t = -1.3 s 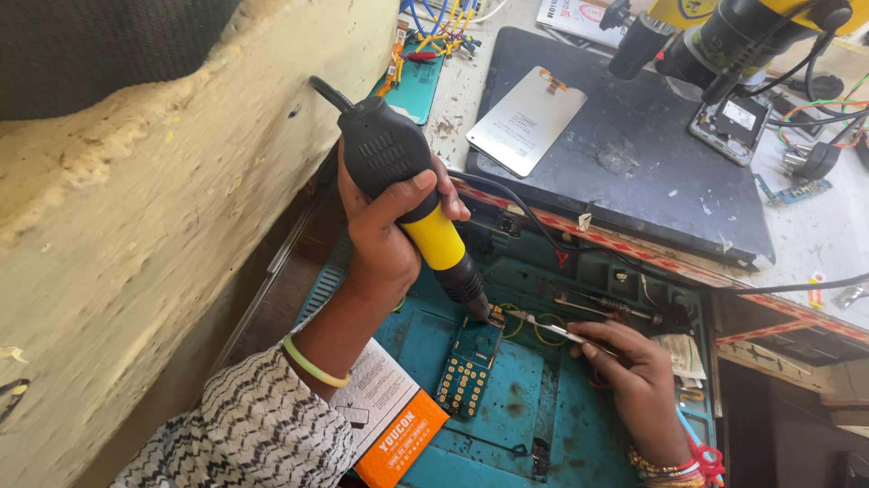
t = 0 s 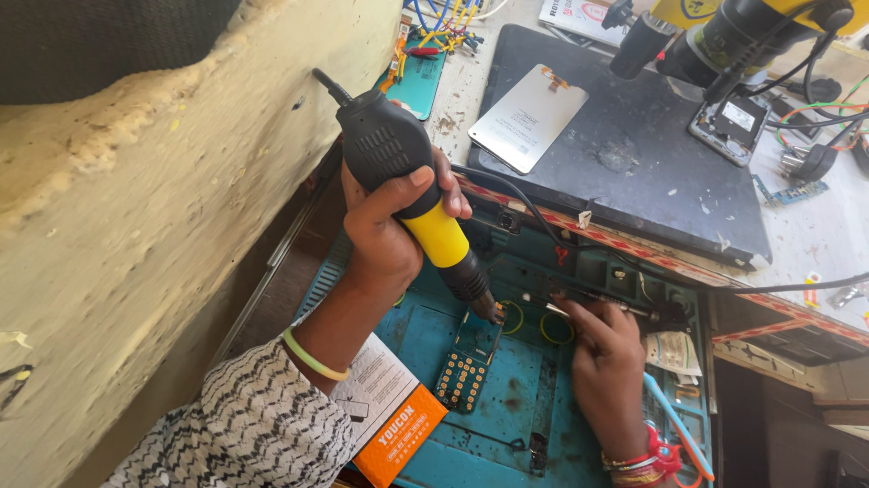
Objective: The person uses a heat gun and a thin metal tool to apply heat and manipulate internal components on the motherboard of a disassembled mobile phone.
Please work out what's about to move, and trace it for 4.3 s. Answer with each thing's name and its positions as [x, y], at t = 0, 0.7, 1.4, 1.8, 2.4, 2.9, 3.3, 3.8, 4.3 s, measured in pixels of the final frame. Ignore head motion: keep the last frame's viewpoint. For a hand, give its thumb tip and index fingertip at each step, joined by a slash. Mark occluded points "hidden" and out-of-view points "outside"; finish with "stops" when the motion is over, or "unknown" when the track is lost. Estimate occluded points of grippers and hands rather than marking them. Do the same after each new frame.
thin metal tweezers: [557, 310] [563, 337] [546, 350] [543, 339] [542, 344] [538, 345] [534, 343] stops
green phone motherboard: [468, 361] [465, 384] stops
green rubber band: [509, 317] [512, 336] stops
left hand: [420, 177]/[403, 111] [418, 179]/[400, 106] [433, 185]/[436, 121] [430, 180]/[436, 149] [426, 181]/[434, 153] [425, 179]/[436, 153] [425, 180]/[437, 164] stops
right hand: [585, 334]/[562, 296] [596, 349]/[573, 326] [580, 352]/[554, 332] [577, 347]/[552, 324] [562, 351]/[563, 334] [556, 342]/[558, 330] [552, 339]/[557, 331] stops

